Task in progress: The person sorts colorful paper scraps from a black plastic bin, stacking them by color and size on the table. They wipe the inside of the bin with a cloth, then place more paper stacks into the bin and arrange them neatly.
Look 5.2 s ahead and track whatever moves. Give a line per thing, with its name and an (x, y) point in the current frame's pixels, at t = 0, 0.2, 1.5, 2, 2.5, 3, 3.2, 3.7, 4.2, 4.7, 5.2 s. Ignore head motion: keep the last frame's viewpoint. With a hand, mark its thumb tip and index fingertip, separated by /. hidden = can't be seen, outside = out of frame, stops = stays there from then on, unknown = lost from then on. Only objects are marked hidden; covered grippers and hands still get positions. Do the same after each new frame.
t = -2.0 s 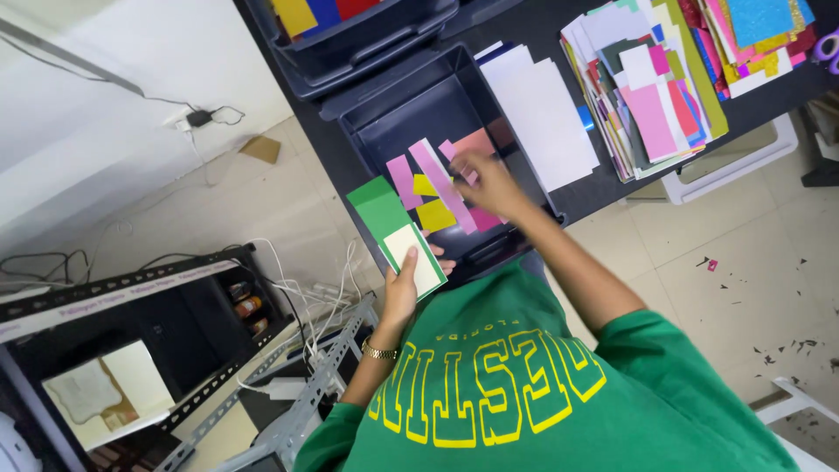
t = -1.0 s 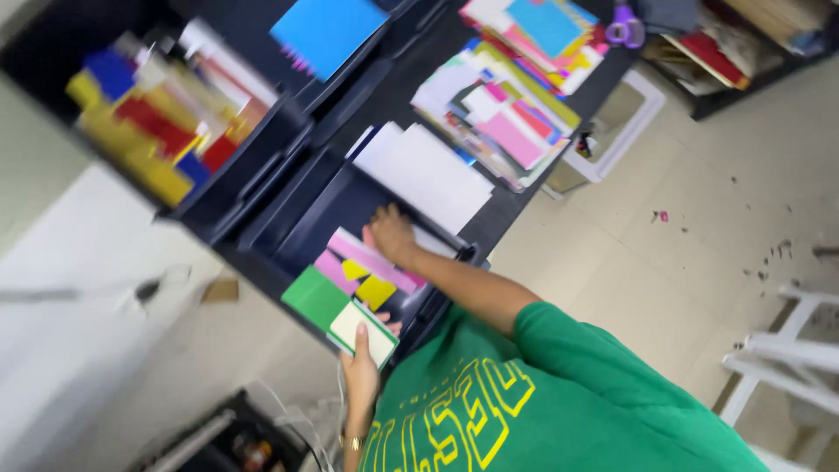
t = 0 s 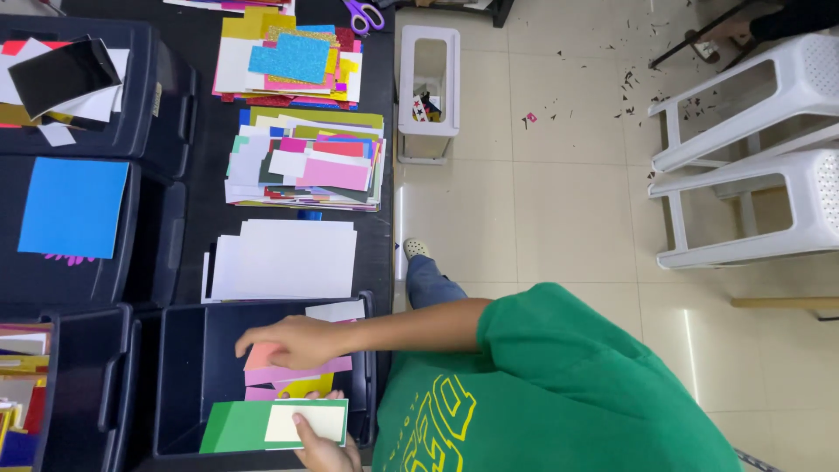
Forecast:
green and cream paper stack: (274, 426) (277, 406) outside (300, 412) (359, 405) (353, 413) (331, 445) outside (262, 467) outside outside
salmon paper scrap: (266, 355) (310, 393) outside (354, 410) (393, 406) (390, 410) (369, 448) outside outside outside hidden
white paper scrap: (336, 311) (336, 311) hidden (343, 398) (398, 373) (390, 382) (369, 419) outside (297, 465) outside outside
magenta paper scrap: (347, 333) (347, 333) (347, 333) (347, 333) (347, 333) (347, 333) (348, 342) (335, 331) (308, 458) outside outside
single pink paper strip: (282, 386) (282, 386) (282, 386) (282, 386) (282, 386) (282, 386) (292, 386) (267, 371) (289, 365) stops
left hand: (296, 416)/(293, 401) (315, 410)/(317, 401) outside/(288, 455) (305, 419)/(321, 389) (381, 376)/(373, 365) (384, 383)/(368, 371) (365, 419)/(348, 403) outside outside/(296, 452) outside outside
right hand: (276, 358)/(243, 358) (315, 390)/(287, 387) (333, 306)/(322, 309) (324, 440)/(273, 443) (326, 320)/(306, 328) (332, 328)/(327, 330) (338, 335)/(333, 335) (334, 344)/(334, 331) (296, 455)/(321, 452) outside outside

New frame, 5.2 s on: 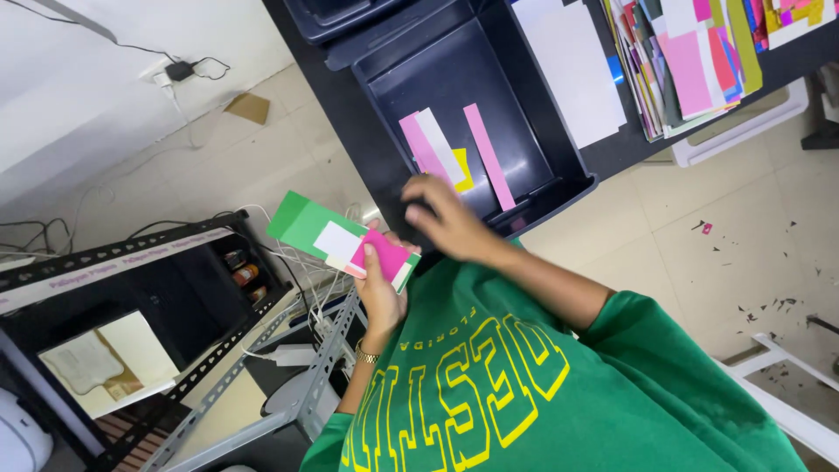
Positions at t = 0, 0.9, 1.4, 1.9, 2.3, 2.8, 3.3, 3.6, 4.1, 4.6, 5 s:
green and cream paper stack: (334, 239) (318, 225) (373, 176) (390, 188) (299, 233) (289, 251) (312, 219) (285, 233) (338, 182) (445, 176) (425, 212)
white paper scrap: (341, 244) (324, 230) (376, 181) (399, 198) (304, 237) (294, 254) (315, 222) (284, 234) (341, 179) (447, 188) (426, 219)
magenta paper scrap: (383, 256) (358, 244) (409, 215) hidden hidden hidden hidden hidden hidden hidden hidden
yellow paper square: (460, 170) (456, 180) (499, 172) (435, 230) (347, 248) (337, 262) (357, 237) (328, 242) (372, 213) (453, 228) (443, 262)
bunch of pink and white paper strips: (431, 152) (431, 152) (431, 152) (431, 152) (431, 152) (416, 145) (416, 140) (414, 145) (499, 131) (483, 209) (460, 249)
left hand: (365, 242)/(369, 225) (349, 231)/(358, 212) (404, 193)/(414, 179) (419, 203)/(429, 189) (342, 232)/(337, 214) (328, 246)/(324, 228) (351, 225)/(346, 205) (323, 228)/(314, 213) (373, 196)/(375, 178) (472, 208)/(478, 199) (458, 247)/(468, 232)
right hand: (409, 211)/(405, 199) (454, 191)/(451, 172) (510, 163)/(508, 147) (445, 223)/(456, 216) (441, 169)/(450, 149) (425, 164)/(436, 138) (418, 168)/(423, 149) (422, 171)/(421, 160) (493, 157)/(511, 119) (465, 249)/(483, 218) (519, 190)/(535, 158)

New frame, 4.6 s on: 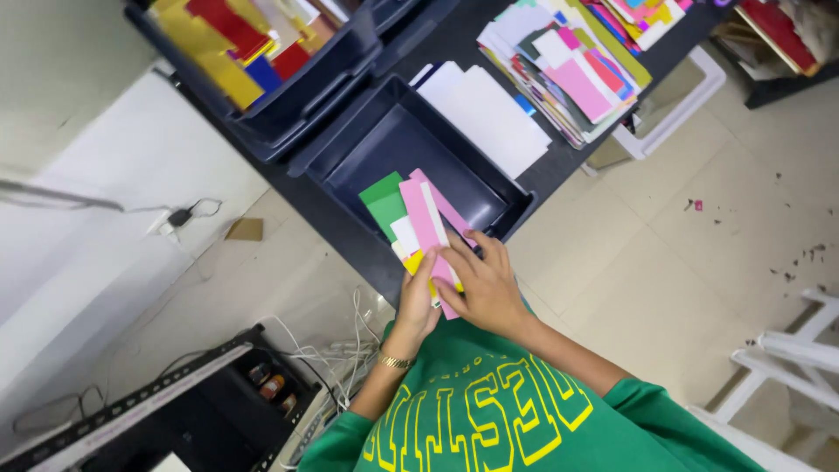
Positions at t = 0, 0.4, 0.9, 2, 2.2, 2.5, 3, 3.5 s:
green and cream paper stack: (401, 226) (392, 260) (354, 278) (516, 191) (581, 170) (608, 173) (574, 124) (559, 73)
white paper scrap: (406, 235) (395, 266) (364, 290) (526, 198) (591, 177) (616, 180) (579, 132) hidden
yellow paper square: (419, 266) (415, 298) (383, 318) (543, 228) (580, 219) (637, 205) (594, 156) hidden
bunch of pink and white paper strips: (431, 240) (433, 281) (404, 290) (580, 181) (639, 156) (663, 156) (616, 118) (583, 54)
single pink paper strip: (446, 208) (440, 202) (414, 194) (526, 193) (560, 170) (571, 185) (556, 155) (540, 91)
left hand: (432, 245)/(437, 237) (429, 281)/(437, 267) (414, 310)/(411, 281) (562, 202)/(562, 197) (603, 192)/(602, 186) (646, 172)/(633, 170) (617, 133)/(601, 135) (580, 111)/(569, 103)
right hand: (431, 280)/(436, 248) (462, 217)/(467, 187) (447, 207)/(441, 200) (608, 213)/(607, 191) (649, 196)/(651, 173) (675, 187)/(680, 156) (619, 164)/(612, 144) (601, 87)/(596, 68)

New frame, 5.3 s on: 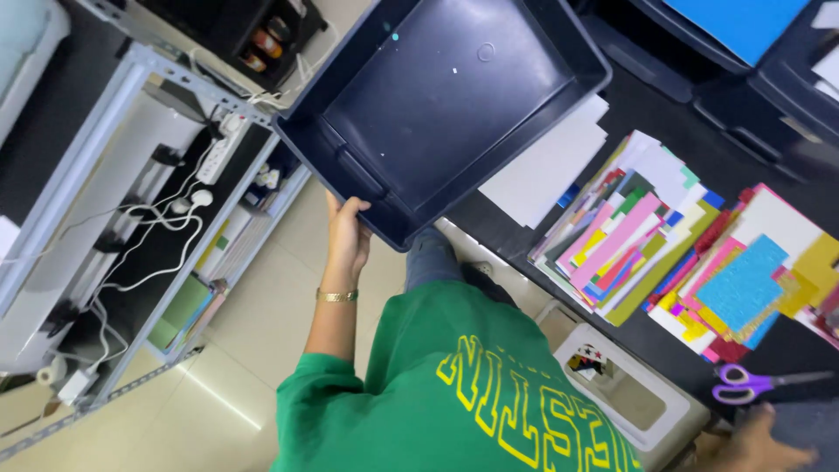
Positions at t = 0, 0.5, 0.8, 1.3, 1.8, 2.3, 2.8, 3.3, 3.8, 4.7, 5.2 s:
black plastic bin: (443, 92) (545, 152) (619, 256) (669, 378) (581, 463) outside outside outside outside outside outside
gray cloth: hidden (817, 430) (823, 459) outside (609, 412) (588, 428) outside outside outside outside outside
left hand: (366, 206)/(345, 176) (417, 200)/(411, 151) (492, 208)/(513, 161) (606, 303)/(691, 254) (541, 397)/(633, 392) (547, 461)/(642, 465) outside outside outside outside outside

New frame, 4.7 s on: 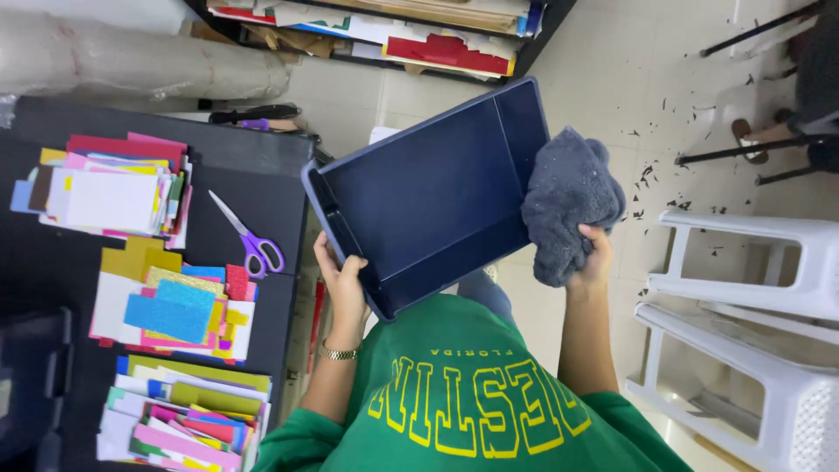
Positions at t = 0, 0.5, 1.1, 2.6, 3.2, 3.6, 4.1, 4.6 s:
black plastic bin: (430, 197) (443, 211) (453, 282) (406, 209) (410, 199) (396, 170) (443, 121) (472, 127)
gray cloth: (572, 203) (548, 286) (610, 296) (608, 352) (605, 346) (604, 349) (586, 333) (595, 193)
left hand: (364, 261)/(330, 229) (437, 276)/(387, 251) (447, 297)/(399, 285) (443, 249)/(416, 232) (444, 243)/(424, 218) (425, 205)/(380, 199) (409, 237)/(376, 206) (467, 264)/(376, 219)
right hand: (579, 226)/(573, 206) (564, 285)/(561, 266) (614, 294)/(620, 273) (617, 358)/(613, 335) (614, 349)/(613, 327) (611, 349)/(612, 323) (598, 336)/(594, 314) (609, 241)/(617, 210)

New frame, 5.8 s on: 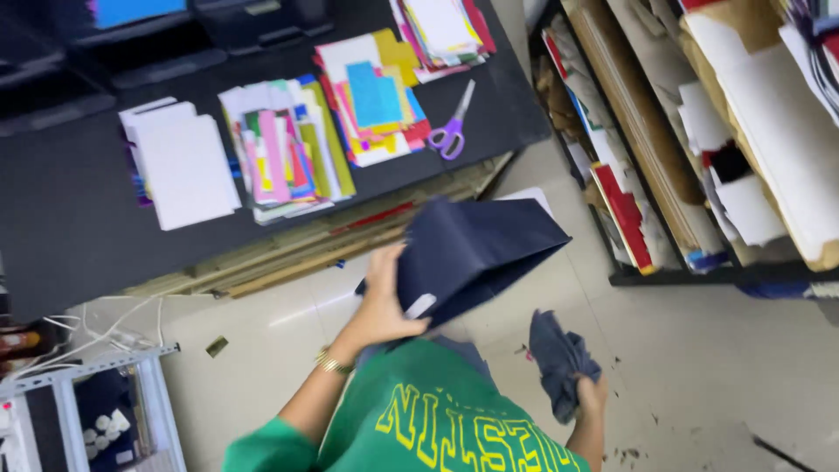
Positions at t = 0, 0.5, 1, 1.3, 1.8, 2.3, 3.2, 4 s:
black plastic bin: (475, 256) (190, 236) outside outside (5, 208) (10, 190) (1, 172) (1, 172)
gray cloth: (561, 363) (525, 129) (495, 136) stops
right hand: (573, 369)/(580, 357) (522, 155)/(538, 135) (453, 175)/(471, 164) (425, 266)/(442, 267) (289, 360)/(292, 362) (287, 356)/(292, 356) (283, 358)/(284, 359) (283, 154)/(310, 152)

